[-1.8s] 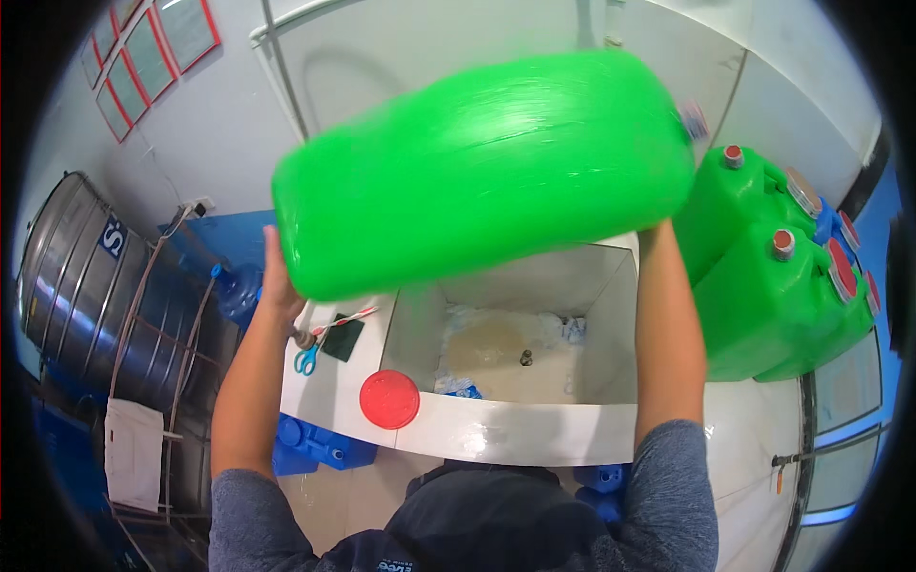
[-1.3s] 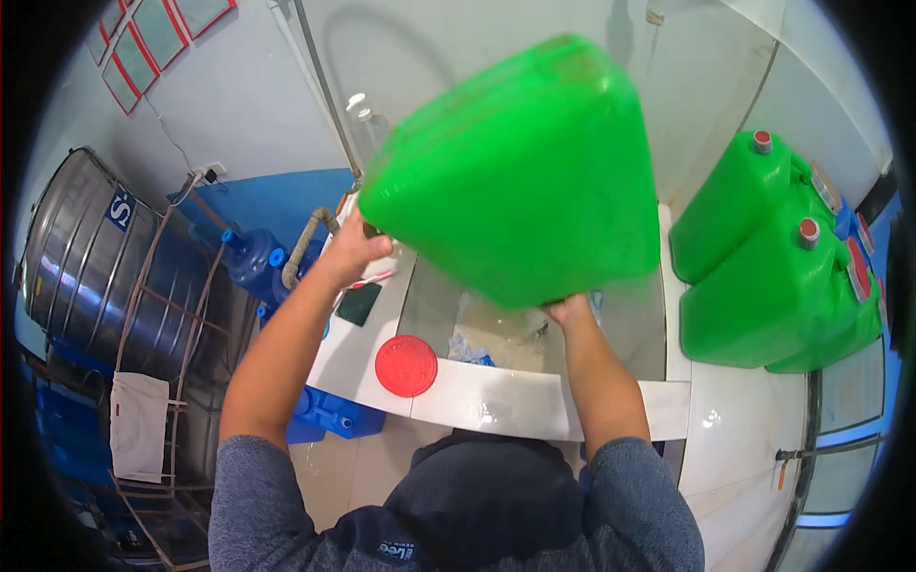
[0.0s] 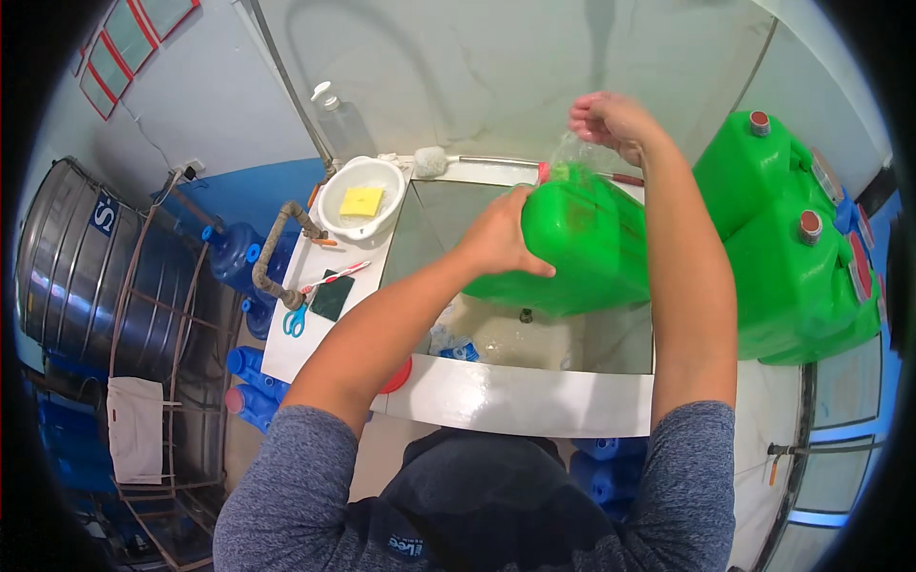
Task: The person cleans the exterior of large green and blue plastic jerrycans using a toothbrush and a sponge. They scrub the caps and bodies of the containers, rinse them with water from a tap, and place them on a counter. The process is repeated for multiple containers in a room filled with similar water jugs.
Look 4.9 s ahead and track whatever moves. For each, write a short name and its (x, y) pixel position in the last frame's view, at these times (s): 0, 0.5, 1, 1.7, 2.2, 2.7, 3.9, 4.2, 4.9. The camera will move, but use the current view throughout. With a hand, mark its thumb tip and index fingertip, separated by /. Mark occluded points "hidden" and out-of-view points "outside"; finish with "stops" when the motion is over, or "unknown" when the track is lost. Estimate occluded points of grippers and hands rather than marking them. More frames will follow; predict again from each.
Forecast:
green jerrycan: (572, 247) (513, 240) (540, 216) (536, 265) (530, 246) (497, 125) (364, 150) (352, 140) (316, 132)
large red round lid: (398, 375) (398, 375) (398, 375) (398, 375) (398, 375) (398, 375) (501, 243) (562, 194) (608, 127)
left hand: (550, 273)/(536, 191) (437, 294)/(414, 209) (423, 179)/(434, 166) (529, 260)/(524, 258) (438, 243)/(439, 239) (308, 189)/(340, 191) (229, 233)/(230, 192) (210, 236)/(223, 198) (192, 245)/(200, 207)
right hand: (576, 114)/(569, 114) (626, 245)/(617, 274) (663, 228)/(630, 204) (563, 266)/(584, 233) (552, 193)/(570, 175) (662, 110)/(656, 100) (537, 228)/(530, 237) (571, 177)/(573, 174) (640, 147)/(644, 139)

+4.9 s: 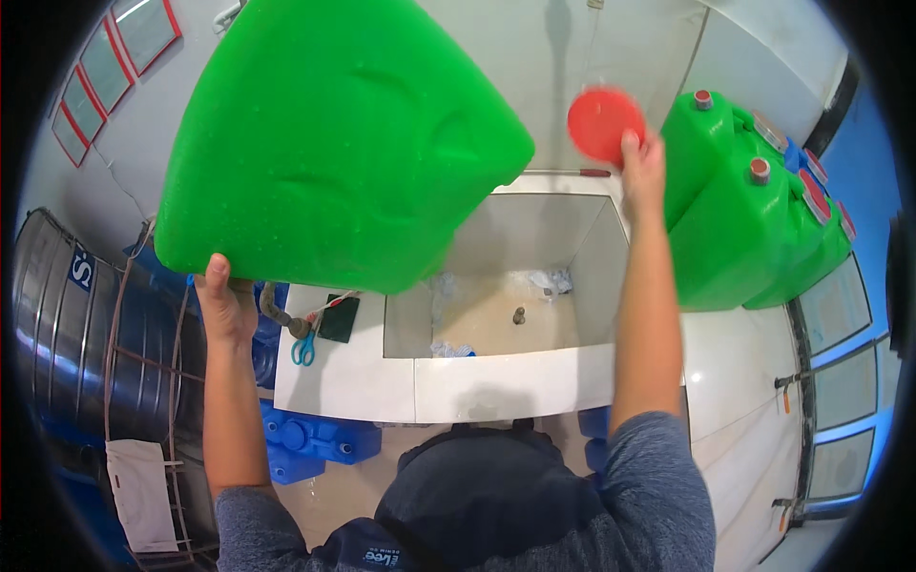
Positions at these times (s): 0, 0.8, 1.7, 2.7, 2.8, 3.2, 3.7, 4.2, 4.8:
green jerrycan: (341, 143) (435, 164) (683, 241) (837, 156) stops
large red round lid: (605, 124) (562, 293) (678, 468) hidden hidden hidden hidden hidden hidden
blue jerrycan with pink lid and red spigot: (293, 466) (293, 466) (293, 466) (293, 466) (293, 466) (293, 466) (293, 466) (293, 466) (265, 477)
left hand: (224, 250)/(225, 216) (281, 244)/(319, 215) (447, 211)/(513, 195) (521, 432)/(510, 409) (487, 460)/(470, 440) (397, 553)/(383, 549) outside outside outside
right hand: (630, 141)/(631, 134) (574, 262)/(557, 249) (738, 429)/(740, 377) (873, 242)/(883, 234) (807, 274)/(806, 263) (490, 467)/(479, 451) (375, 473)/(372, 457) (301, 457)/(302, 449) (262, 485)/(267, 475)

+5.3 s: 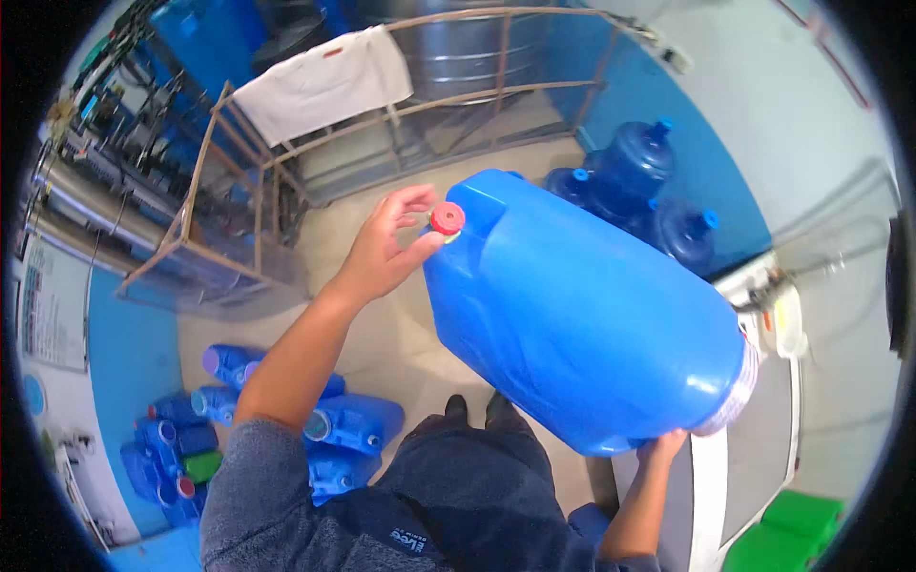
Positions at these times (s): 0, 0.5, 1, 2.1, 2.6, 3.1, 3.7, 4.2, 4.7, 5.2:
blue jerrycan with pink lid and red spigot: (584, 315) (737, 511) (748, 531) (743, 526) (787, 560) (771, 559) (782, 535) stops
red and white toothbrush: (742, 336) (742, 336) (742, 336) (792, 315) (817, 517) hidden hidden (815, 528) (803, 518) (805, 514)
left hand: (440, 242)/(432, 196) (756, 460)/(795, 422) (778, 513)/(806, 489) (784, 316)/(786, 311) (821, 488)/(825, 495) (786, 506)/(797, 505) (768, 524)/(815, 484) (771, 521)/(821, 479) (772, 519)/(823, 482) (766, 524)/(826, 478)
right hand: (663, 414)/(668, 395) outside/(702, 568) outside outside (804, 524)/(824, 517) unknown

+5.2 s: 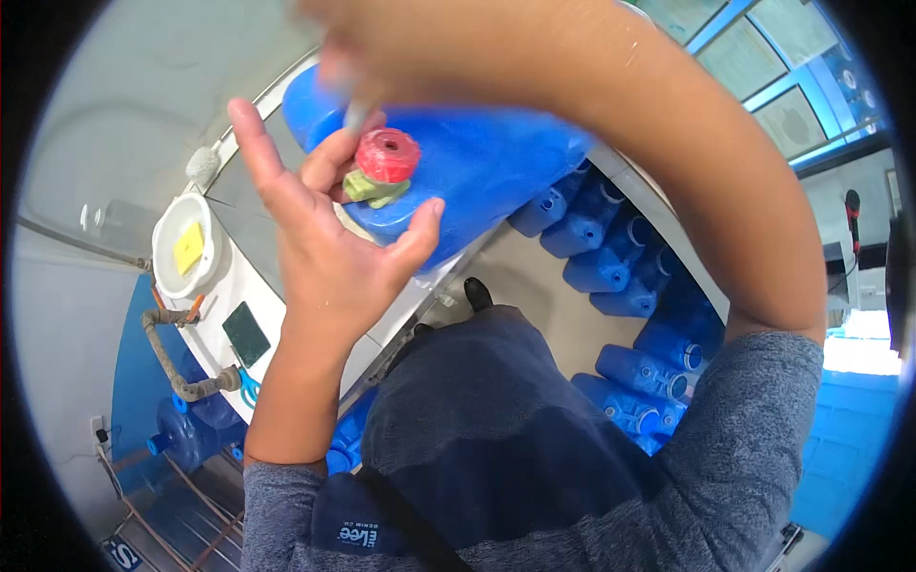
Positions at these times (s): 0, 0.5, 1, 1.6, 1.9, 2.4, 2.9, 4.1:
blue jerrycan with pink lid and red spigot: (458, 164) (476, 207) (460, 224) (469, 177) (446, 212) (439, 133) (414, 113) (400, 118)
red and white toothbrush: (355, 112) (368, 157) (385, 208) (380, 119) (365, 197) (377, 118) outside (507, 78)
left hand: (435, 201)/(239, 108) (457, 210)/(263, 110) (447, 201)/(235, 126) (404, 171)/(255, 98) (433, 193)/(239, 111) (443, 201)/(258, 105) (454, 199)/(263, 115) (445, 287)/(460, 229)
right hand: (376, 78)/(399, 55) (448, 29)/(475, 19) (388, 99)/(427, 83) (389, 77)/(412, 56) (362, 81)/(373, 64) (375, 77)/(393, 50) (374, 70)/(377, 59) (499, 99)/(515, 73)

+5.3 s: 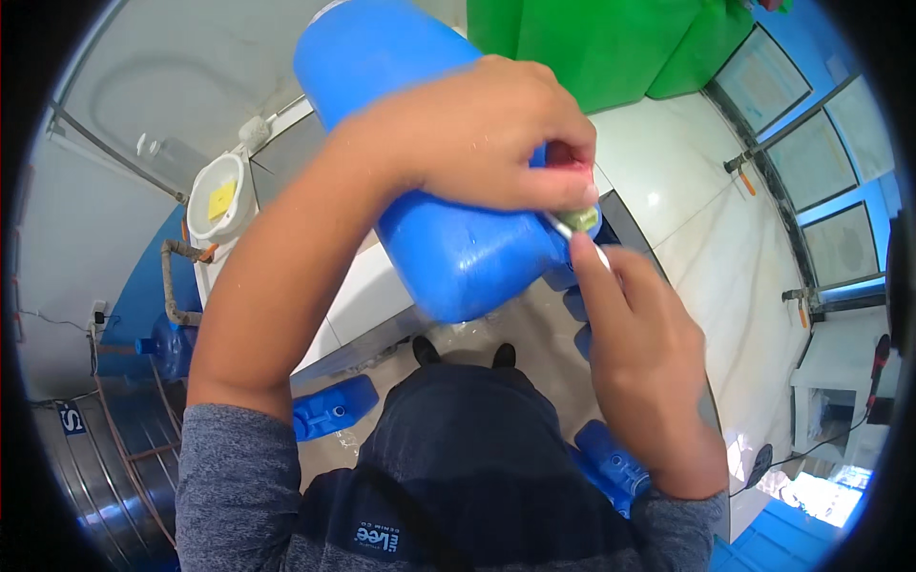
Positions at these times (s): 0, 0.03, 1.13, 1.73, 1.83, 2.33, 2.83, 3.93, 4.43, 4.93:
blue jerrycan with pink lid and red spigot: (437, 172) (437, 173) (429, 172) (440, 177) (440, 174) (434, 176) (434, 175) (445, 168) (396, 128) (414, 147)
red and white toothbrush: (580, 240) (576, 231) (611, 224) (591, 216) (616, 194) (608, 212) (633, 258) (637, 279) (632, 185) (594, 118)
left hand: (584, 201)/(568, 175) (583, 193)/(566, 169) (589, 171)/(582, 155) (544, 184)/(562, 154) (552, 179)/(579, 145) (564, 170)/(579, 133) (566, 166)/(577, 127) (575, 194)/(579, 153) (311, 262)/(355, 231) (265, 135)/(284, 108)
right hand: (609, 318)/(595, 257) (609, 312)/(594, 250) (685, 276)/(654, 239) (624, 214)/(609, 204) (628, 210)/(614, 198) (628, 228)/(612, 209) (662, 276)/(648, 249) (679, 331)/(658, 276) (597, 189)/(612, 199) (562, 126)/(575, 132)

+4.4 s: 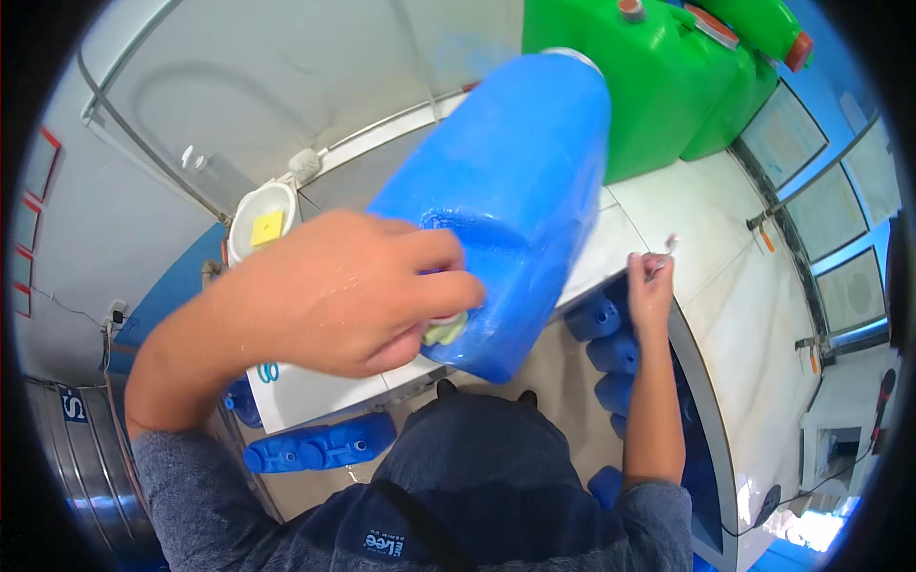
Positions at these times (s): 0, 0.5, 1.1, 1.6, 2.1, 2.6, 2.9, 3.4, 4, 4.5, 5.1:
blue jerrycan with pink lid and red spigot: (501, 207) (479, 206) (546, 166) (499, 122) (483, 122) (471, 121) (465, 122) (461, 116) (467, 124) (461, 125) (459, 120)
red and white toothbrush: (668, 250) (636, 184) (631, 256) hidden hidden hidden hidden hidden hidden hidden hidden
left hand: (410, 324)/(458, 300) (340, 179)/(361, 154) (437, 77)/(425, 95) outside/(420, 3) (424, 17)/(399, 12) (439, 17)/(403, 2) (444, 14)/outside (438, 10)/outside (415, 26)/(422, 5) (425, 26)/(405, 11) (423, 19)/outside
right hand: (637, 254)/(649, 262) (607, 190)/(617, 195) (596, 243)/(608, 231) (530, 246)/(533, 238) (512, 218)/(516, 214) (495, 213)/(500, 209) (493, 205)/(494, 199) stops

